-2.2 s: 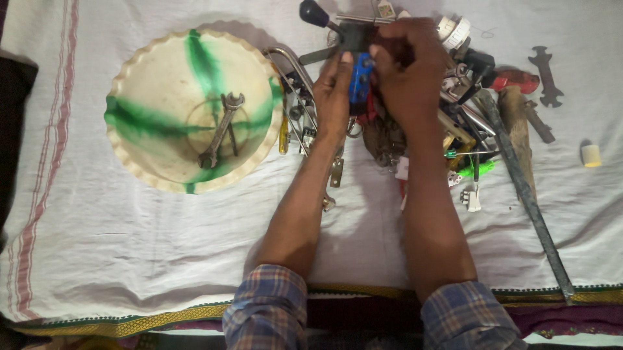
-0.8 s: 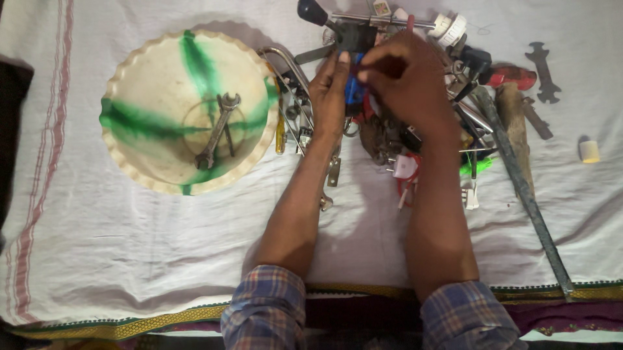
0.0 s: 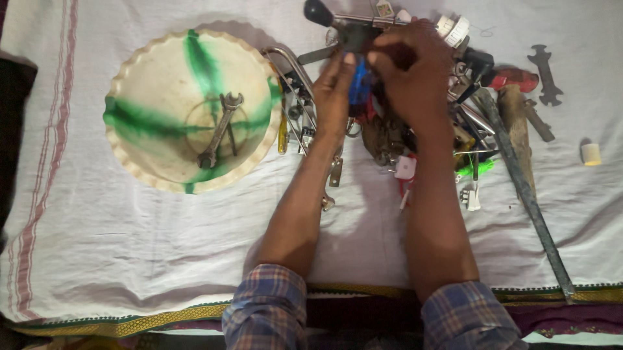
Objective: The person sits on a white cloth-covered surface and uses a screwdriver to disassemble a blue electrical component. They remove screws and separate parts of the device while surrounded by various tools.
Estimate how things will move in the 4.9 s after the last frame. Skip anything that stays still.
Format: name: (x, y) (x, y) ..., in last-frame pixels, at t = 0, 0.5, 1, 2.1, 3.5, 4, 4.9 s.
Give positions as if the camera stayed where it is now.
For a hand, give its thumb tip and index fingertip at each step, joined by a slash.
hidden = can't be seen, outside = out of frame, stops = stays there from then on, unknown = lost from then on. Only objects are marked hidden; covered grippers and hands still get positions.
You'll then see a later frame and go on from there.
blue and black lever valve: (358, 64) (356, 68) (354, 66) (348, 68) stops
dark maroon rag: (397, 56) (397, 67) (396, 68) (375, 71) (374, 71) (372, 78) (366, 93)
left hand: (349, 61)/(353, 46) (363, 66)/(354, 45) (360, 69)/(349, 48) (335, 60)/(336, 43) (339, 63)/(337, 40) (333, 63)/(331, 44) (330, 62)/(328, 40)
right hand: (372, 55)/(384, 41) (371, 71)/(376, 58) (373, 74)/(380, 64) (364, 80)/(367, 59) (350, 70)/(361, 68) (352, 82)/(358, 75) (346, 110)/(352, 99)

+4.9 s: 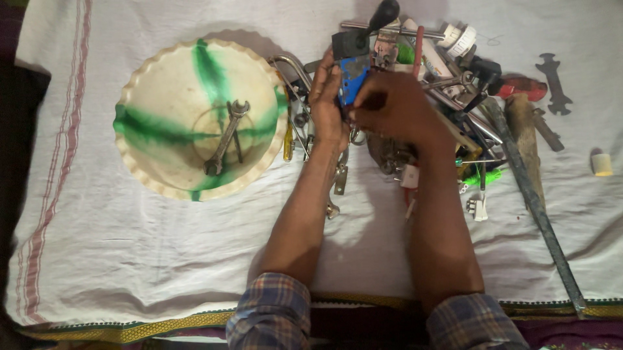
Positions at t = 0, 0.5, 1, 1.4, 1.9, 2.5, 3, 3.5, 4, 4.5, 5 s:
blue and black lever valve: (353, 72) (351, 71) (350, 70) (348, 70) (368, 69) (360, 67) (368, 68) (365, 68) (375, 69) (360, 72) (359, 72)
dark maroon rag: (373, 100) (370, 100) (378, 85) (373, 90) (402, 59) (413, 59) (415, 58) (406, 63) (415, 50) (394, 61) (394, 68)
left hand: (337, 69)/(335, 47) (334, 69)/(332, 48) (343, 70)/(333, 47) (346, 71)/(332, 46) (374, 79)/(359, 47) (377, 83)/(349, 44) (373, 80)/(348, 43) (368, 81)/(343, 48) (375, 83)/(362, 54) (363, 78)/(349, 52) (362, 80)/(350, 52)
right hand: (353, 117)/(359, 106) (351, 117)/(356, 106) (357, 93)/(365, 81) (367, 104)/(361, 76) (390, 60)/(397, 45) (393, 58)/(402, 49) (398, 50)/(408, 39) (387, 69)/(390, 48) (409, 58)/(417, 28) (378, 67)/(389, 44) (372, 68)/(387, 57)

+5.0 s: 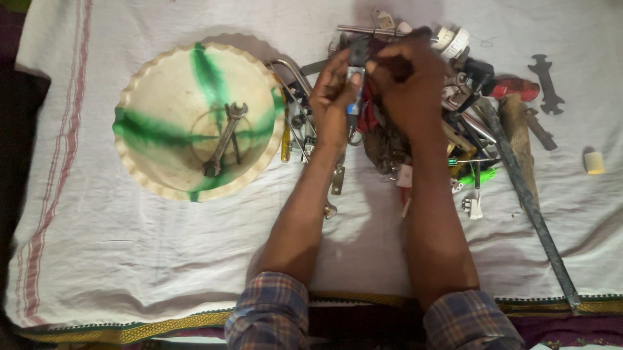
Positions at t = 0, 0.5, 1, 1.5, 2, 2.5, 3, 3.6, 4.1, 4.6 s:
blue and black lever valve: (356, 71) (355, 75) (363, 82) (360, 82) (344, 67) (339, 69) (360, 75) (356, 69) (363, 81) (358, 79)
dark maroon rag: (391, 66) (393, 69) (407, 61) (404, 64) (361, 90) (359, 99) (390, 69) (379, 88) (392, 71) (389, 76)
left hand: (360, 79)/(348, 51) (338, 70)/(340, 53) (349, 73)/(364, 64) (345, 73)/(354, 63) (329, 73)/(334, 59) (320, 71)/(327, 42) (357, 75)/(342, 44) (350, 74)/(338, 46) (361, 76)/(350, 49) (352, 75)/(345, 51)
right hand: (370, 67)/(384, 56) (379, 67)/(384, 58) (406, 55)/(410, 41) (394, 56)/(404, 50) (342, 99)/(347, 85) (344, 113)/(348, 99) (373, 69)/(380, 47) (361, 101)/(363, 93) (372, 70)/(376, 59) (369, 79)/(371, 66)

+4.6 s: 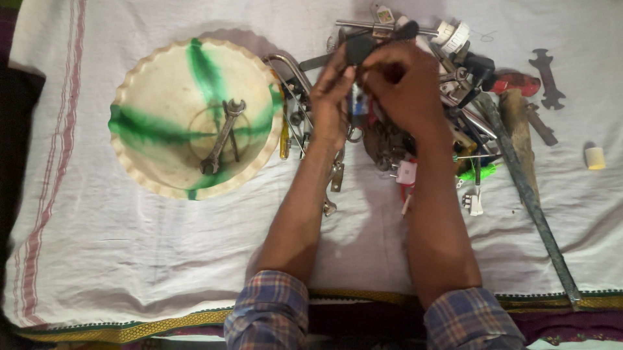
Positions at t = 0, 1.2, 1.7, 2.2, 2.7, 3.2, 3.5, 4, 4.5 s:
blue and black lever valve: (358, 76) (344, 79) (347, 76) (347, 81) (364, 86) (371, 84) stops
dark maroon rag: (389, 73) (376, 102) (381, 80) (375, 80) (403, 56) (410, 61) (419, 67) (410, 53) (406, 62)
left hand: (352, 72)/(345, 48) (325, 66)/(347, 60) (326, 73)/(339, 61) (321, 67)/(342, 62) (351, 69)/(360, 55) (358, 79)/(360, 54) (364, 81)/(364, 53) (371, 83)/(369, 56) (371, 81)/(369, 55)
right hand: (370, 76)/(371, 63) (358, 124)/(358, 112) (370, 87)/(374, 78) (367, 80)/(372, 70) (392, 51)/(398, 44) (411, 56)/(404, 40) (408, 69)/(396, 58) (394, 72)/(412, 33) (386, 71)/(394, 49)

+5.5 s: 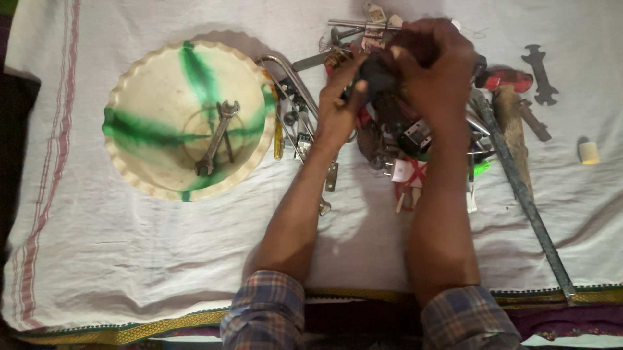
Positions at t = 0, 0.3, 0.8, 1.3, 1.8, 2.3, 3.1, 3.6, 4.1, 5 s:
blue and black lever valve: (378, 78) (362, 80) (346, 77) (350, 81) (347, 82) (353, 82) (354, 83) (343, 83) (353, 81) (358, 87)
dark maroon rag: (413, 47) (404, 50) (379, 63) (381, 60) (379, 64) (393, 52) (393, 51) (371, 75) (395, 48) (382, 59)
left hand: (366, 83)/(367, 57) (349, 73)/(348, 48) (335, 80)/(334, 63) (344, 75)/(342, 53) (331, 68)/(333, 54) (341, 69)/(337, 53) (341, 68)/(340, 53) (327, 65)/(329, 52) (338, 65)/(335, 52) (346, 71)/(348, 61)
right hand: (399, 52)/(412, 34) (384, 47)/(396, 31) (360, 74)/(368, 49) (367, 63)/(368, 44) (363, 64)/(356, 50) (371, 49)/(379, 41) (375, 48)/(384, 42) (354, 87)/(355, 69) (368, 45)/(379, 27) (373, 62)/(378, 45)

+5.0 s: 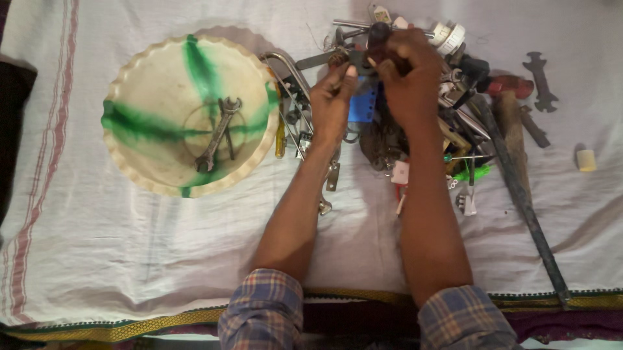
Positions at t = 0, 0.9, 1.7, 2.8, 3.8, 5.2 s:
dark maroon rag: (391, 60) (386, 60) (404, 49) (385, 62) (400, 57) (379, 70)
left hand: (353, 71)/(355, 62) (360, 74)/(361, 66) (358, 71)/(359, 65) (363, 73)/(364, 64) (361, 76)/(366, 66) (333, 68)/(351, 69)
right hand: (381, 63)/(388, 46) (378, 69)/(374, 47) (391, 60)/(396, 27) (386, 51)/(386, 30) (398, 54)/(408, 26) (382, 80)/(387, 66)

